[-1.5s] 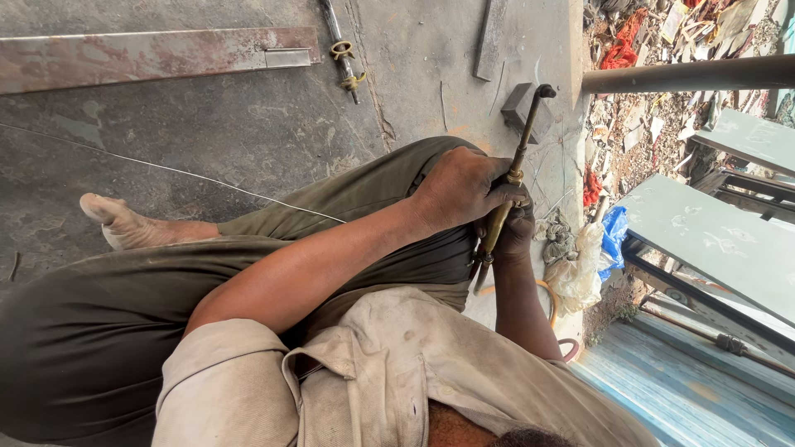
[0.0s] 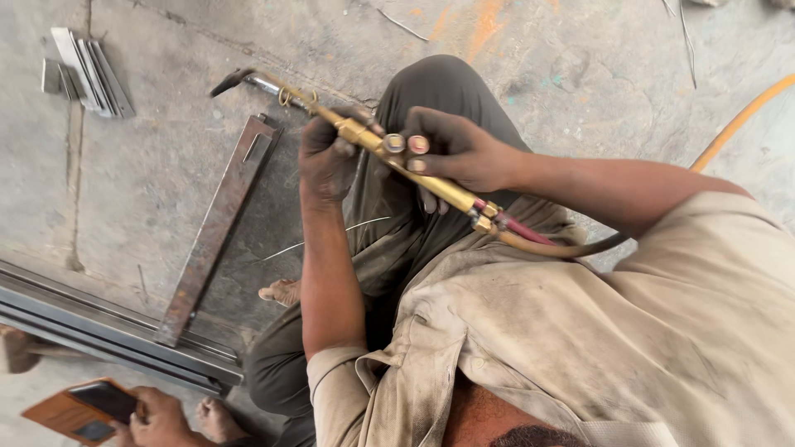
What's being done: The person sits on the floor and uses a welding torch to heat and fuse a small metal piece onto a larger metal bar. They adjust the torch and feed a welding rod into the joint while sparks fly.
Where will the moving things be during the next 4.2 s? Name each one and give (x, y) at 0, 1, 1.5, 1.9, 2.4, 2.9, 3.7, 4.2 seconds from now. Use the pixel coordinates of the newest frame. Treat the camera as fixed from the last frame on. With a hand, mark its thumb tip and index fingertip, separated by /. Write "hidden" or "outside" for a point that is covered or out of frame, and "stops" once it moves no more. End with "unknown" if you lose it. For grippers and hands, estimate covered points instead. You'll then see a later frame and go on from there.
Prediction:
brass welding torch: (391, 153) (322, 104) (327, 120) (324, 145) (308, 131) (324, 129) stops
left hand: (345, 145)/(355, 114) (319, 111)/(299, 81) (315, 112)/(306, 104) (319, 103)/(298, 104) (313, 107)/(300, 91) (311, 111)/(310, 107) (315, 112)/(313, 105) (318, 111)/(316, 104)
right hand: (411, 165)/(412, 149) (324, 109)/(295, 75) (334, 135)/(304, 96) (318, 142)/(322, 125) (294, 128)/(303, 120) (317, 124)/(316, 113) stops

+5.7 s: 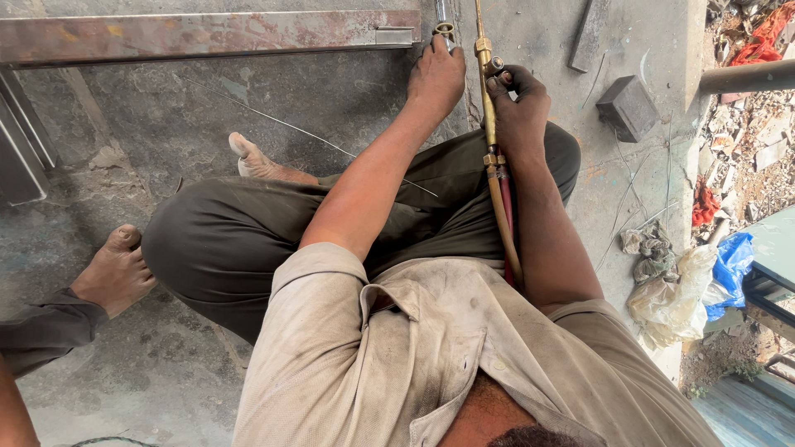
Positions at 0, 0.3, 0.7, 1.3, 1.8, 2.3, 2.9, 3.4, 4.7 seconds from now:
right hand: (491, 81)/(493, 71) (491, 80)/(494, 70) (490, 81)/(493, 69) (490, 83)/(494, 70) (493, 78)/(494, 66) (494, 85)/(497, 70) (495, 73)/(507, 52) (506, 61)/(509, 57) (497, 72)/(510, 81)

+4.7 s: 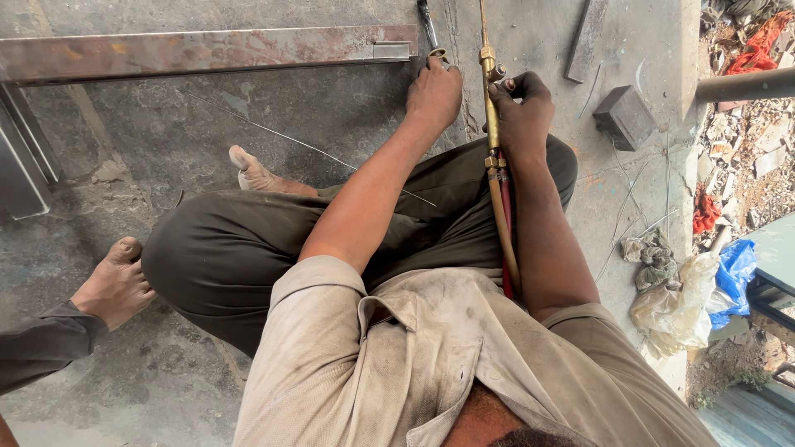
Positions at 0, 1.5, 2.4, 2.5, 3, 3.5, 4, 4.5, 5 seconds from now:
brass welding torch: (491, 97) (514, 78) (490, 95) (490, 95) (491, 96) (503, 86) (521, 88) (524, 121) (481, 132)
chrome spark lighter with yellow rings: (435, 48) (442, 25) (438, 28) (439, 29) (440, 33) (447, 42) (449, 26) stops
left hand: (445, 91)/(445, 82) (472, 78)/(462, 41) (462, 75)/(457, 46) (460, 74)/(456, 46) (466, 79)/(458, 49) (465, 95)/(464, 62) (505, 64)/(521, 41) (529, 100)/(555, 72) (473, 113)/(497, 90)
right hand: (493, 85)/(506, 93) (538, 69)/(519, 64) (494, 85)/(496, 83) (494, 85)/(495, 82) (494, 80)/(496, 78) (509, 74)/(507, 77) (530, 76)/(527, 74) (535, 111)/(530, 103) (489, 128)/(484, 116)

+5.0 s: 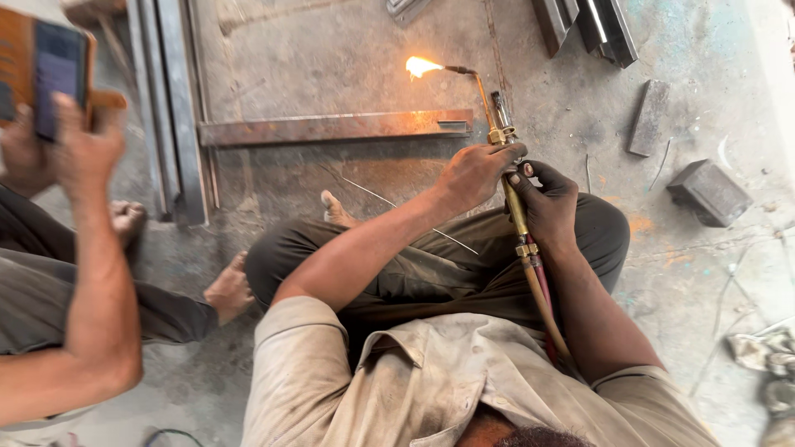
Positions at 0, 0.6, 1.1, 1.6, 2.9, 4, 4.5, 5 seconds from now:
brass welding torch: (509, 180) (508, 171) (510, 173) (509, 174) (511, 173) (517, 178) (531, 176) (551, 190)
left hand: (503, 166)/(522, 147) (507, 161)/(520, 136) (511, 164)/(522, 136) (512, 165)/(522, 136) (507, 158)/(526, 136) (514, 156)/(531, 138) (553, 150)/(550, 157) (565, 176)/(579, 157)
right hand: (513, 176)/(512, 167) (512, 162)/(510, 159) (513, 164)/(511, 159) (513, 164)/(511, 160) (515, 165)/(517, 155) (523, 170)/(523, 161) (556, 166)/(528, 167) (578, 196)/(551, 217)

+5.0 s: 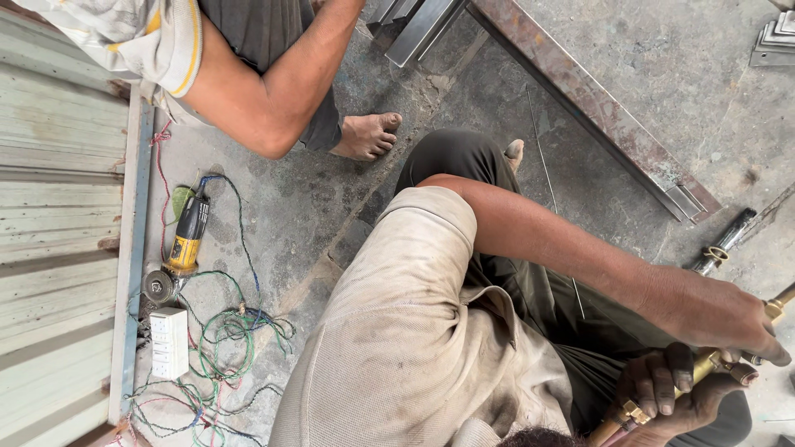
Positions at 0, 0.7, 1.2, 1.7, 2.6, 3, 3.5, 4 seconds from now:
brass welding torch: (720, 354) (720, 411) outside (718, 443) (794, 387) outside outside outside
thin welding rod: (553, 201) (553, 201) (553, 201) (544, 226) (667, 194) (668, 192) stops
left hand: (749, 358)/(788, 360) (726, 388)/(769, 404) (742, 309)/(765, 312) (549, 233)/(546, 228) (671, 194)/(701, 179) (676, 191)/(693, 181) (674, 195)/(688, 181) (675, 198)/(695, 179)
right hand: (742, 387)/(695, 374) (761, 441)/(689, 420) outside outside outside outside/(793, 366) outside outside

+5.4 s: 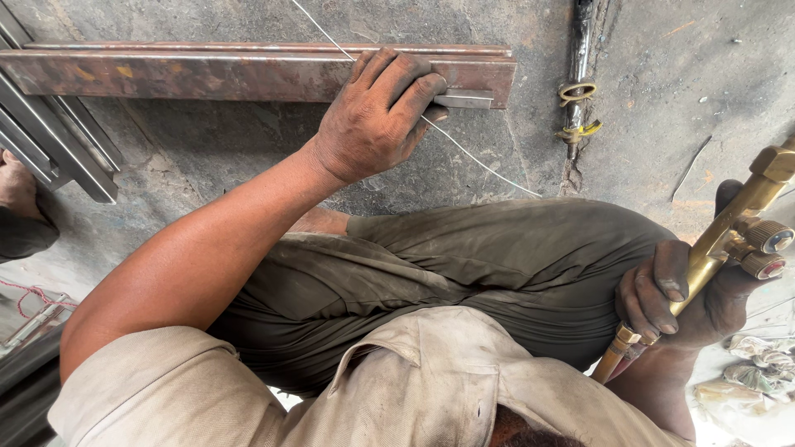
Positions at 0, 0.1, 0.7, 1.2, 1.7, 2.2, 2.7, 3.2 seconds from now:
brass welding torch: (723, 236) (723, 238) (722, 239) (723, 238) (723, 237) (724, 236) (718, 222) (706, 302)
left hand: (442, 117)/(441, 83) (443, 117)/(440, 84) (445, 116)/(440, 83) (442, 117)/(437, 84) (441, 116)/(436, 83) (443, 130)/(440, 80) (55, 186)/outside (400, 286)/(417, 284)

